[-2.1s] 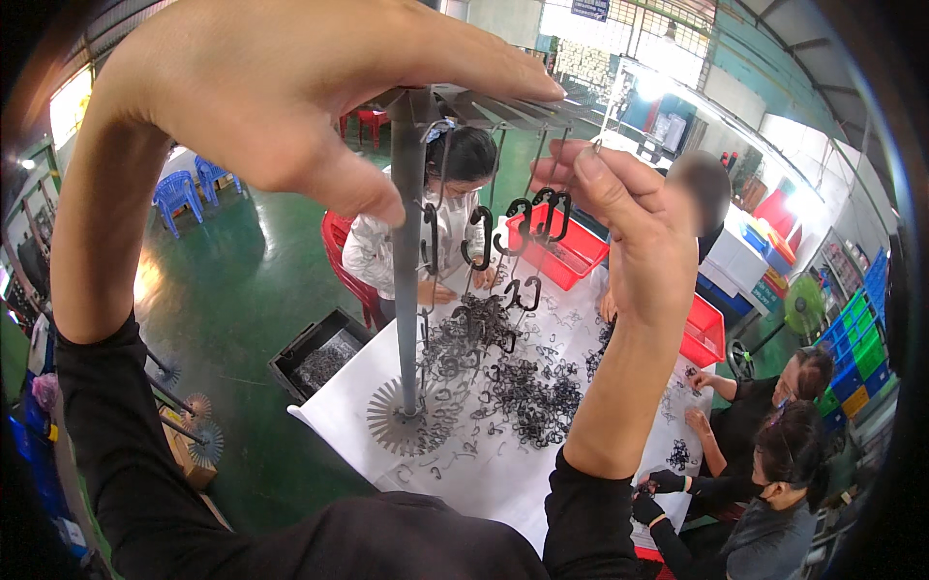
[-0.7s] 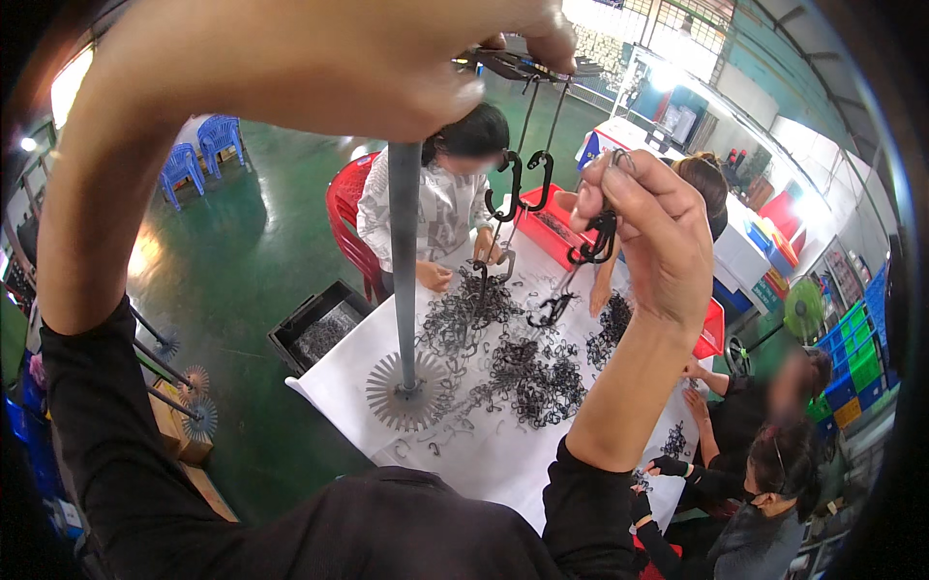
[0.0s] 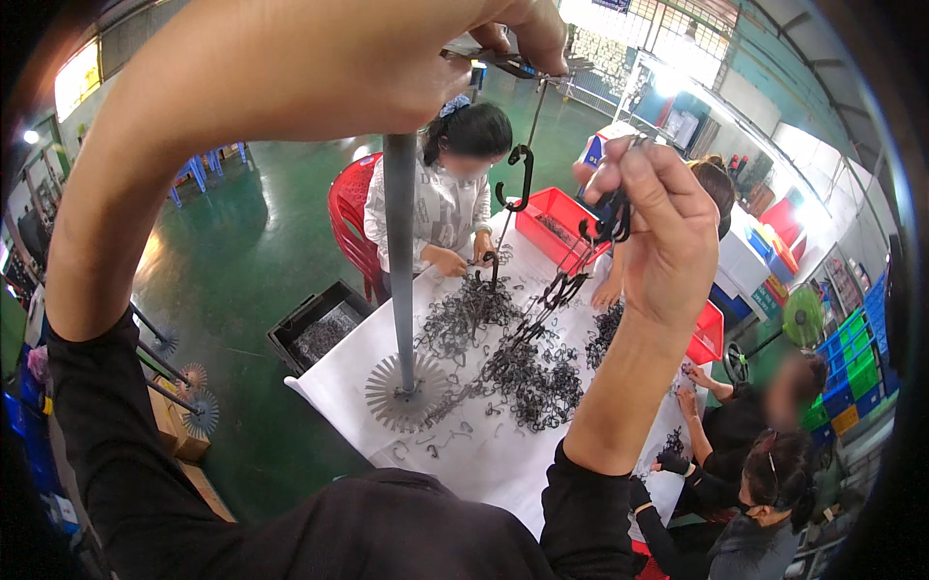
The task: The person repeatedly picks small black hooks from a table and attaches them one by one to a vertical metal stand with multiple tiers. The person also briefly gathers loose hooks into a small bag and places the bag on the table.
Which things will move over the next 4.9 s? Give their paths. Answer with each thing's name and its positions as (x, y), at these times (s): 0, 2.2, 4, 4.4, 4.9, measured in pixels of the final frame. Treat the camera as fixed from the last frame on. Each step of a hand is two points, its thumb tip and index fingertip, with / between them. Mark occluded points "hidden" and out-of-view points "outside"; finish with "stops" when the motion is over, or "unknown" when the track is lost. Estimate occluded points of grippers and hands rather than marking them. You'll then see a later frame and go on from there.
grey metal stand with spoked discs: (399, 246) (399, 347) (83, 388) stops
left hand: (442, 66)/(553, 52) (371, 290)/(456, 245) (29, 312)/(32, 312) unknown
right hand: (627, 148)/(598, 135) (394, 180)/(404, 167) (113, 405)/(108, 381) (282, 420)/(289, 414) outside

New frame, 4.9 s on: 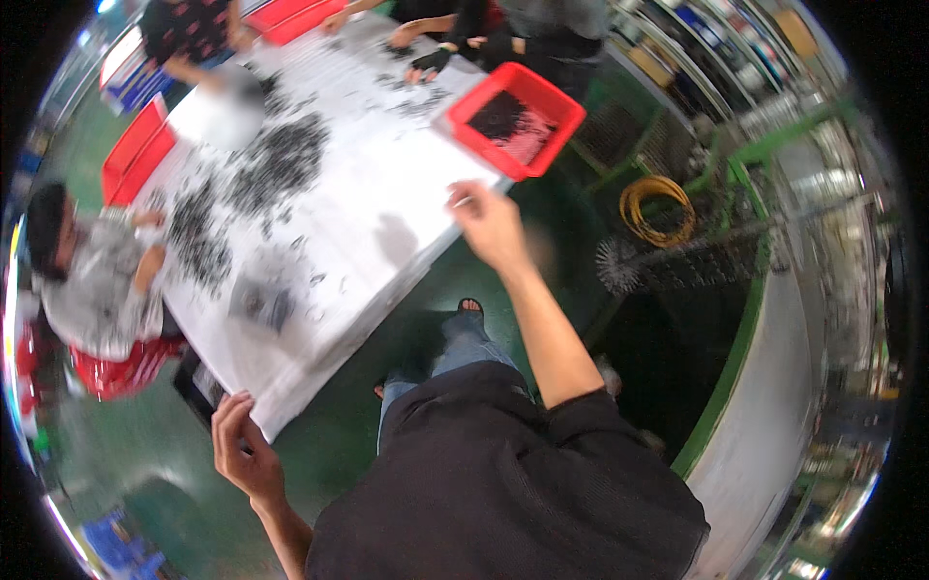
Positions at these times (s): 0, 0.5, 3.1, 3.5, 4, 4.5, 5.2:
grey metal stand with hook chains: (704, 249) (734, 235) (75, 279) (28, 272) hidden hidden hidden
left hand: (240, 421)/(245, 407) (454, 239)/(472, 231) unknown
right hand: (461, 210)/(463, 195) (827, 197)/(832, 207) unknown

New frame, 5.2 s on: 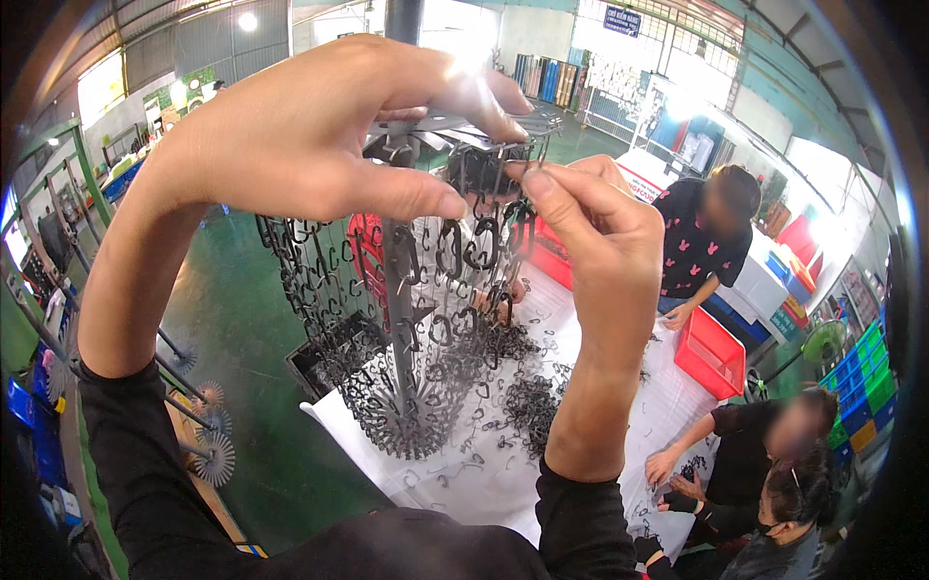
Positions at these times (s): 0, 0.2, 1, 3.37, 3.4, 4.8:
grey metal stand with hook chains: (399, 297) (393, 292) (382, 293) (386, 281) (382, 275) (367, 312)
left hand: (436, 223)/(510, 130) (434, 213)/(497, 128) (434, 226)/(502, 139) (433, 185)/(493, 96) (433, 185)/(493, 96) (458, 205)/(505, 124)
right hand: (528, 181)/(528, 169) (522, 178)/(521, 167) (539, 173)/(528, 163) (609, 263)/(609, 244) (598, 250)/(594, 232) (546, 215)/(530, 209)

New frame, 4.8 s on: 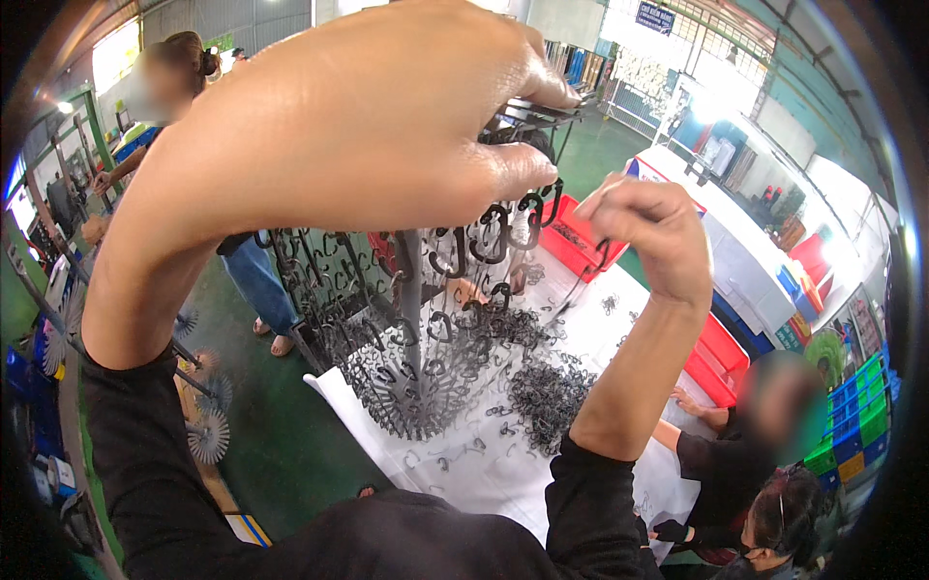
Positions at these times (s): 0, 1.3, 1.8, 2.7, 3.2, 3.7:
grey metal stand with hook chains: (409, 283) (425, 295) (422, 303) (417, 316) (411, 310) (427, 316)
bunch of black hook chains: (559, 312) (539, 290) (574, 343) hidden hidden hidden
bunch of black hook chains: hidden hidden hidden (513, 305) (556, 308) (546, 298)
left hand: (524, 175)/(576, 99) (494, 197)/(571, 109) unknown
right hand: (598, 199)/(579, 191) (594, 149)/(577, 135) (671, 218)/(653, 204) (544, 150)/(530, 138) (591, 184)/(574, 172) (605, 155)/(587, 149)

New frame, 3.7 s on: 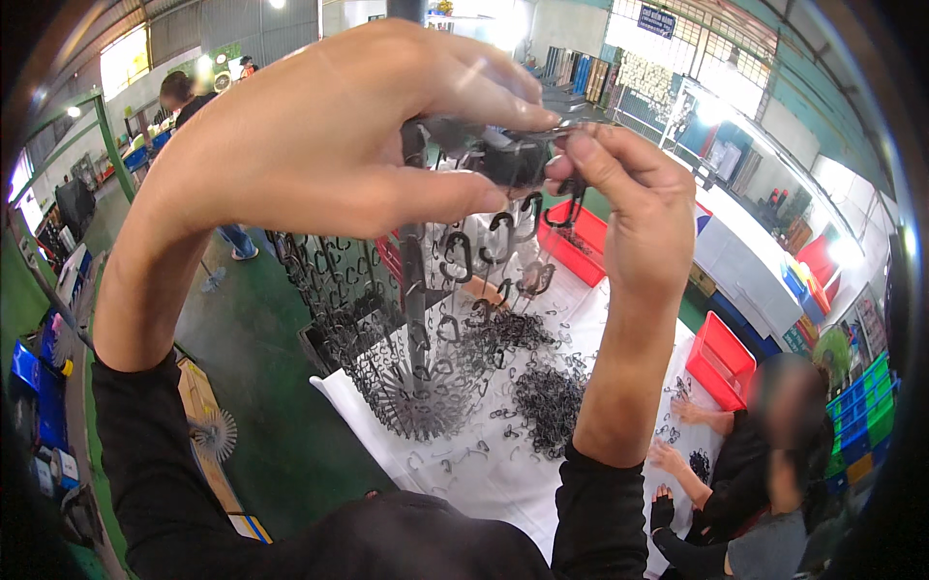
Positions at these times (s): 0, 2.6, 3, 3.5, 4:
grey metal stand with hook chains: (414, 290) (440, 237) (413, 262) (415, 269) (415, 246)
bunch of black hook chains: hidden hidden (498, 260) (534, 263) (513, 260)
left hand: (456, 201)/(533, 118) (461, 131)/(518, 64) (457, 166)/(515, 89) (479, 161)/(543, 99) (452, 163)/(521, 88)
right hand: (584, 144)/(569, 141) (662, 270)/(665, 255) (528, 126)/(511, 121) (580, 135)/(562, 133) (539, 133)/(521, 126)

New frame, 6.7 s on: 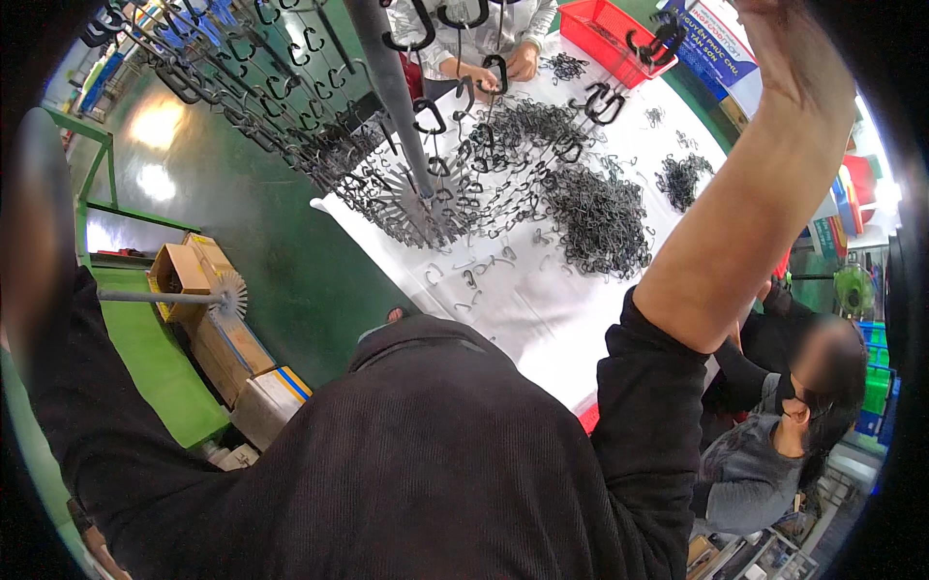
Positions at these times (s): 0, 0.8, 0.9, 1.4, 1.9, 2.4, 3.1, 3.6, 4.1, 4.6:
bunch of black hook chains: hidden hidden hidden outside outside outside (673, 138) hidden hidden hidden

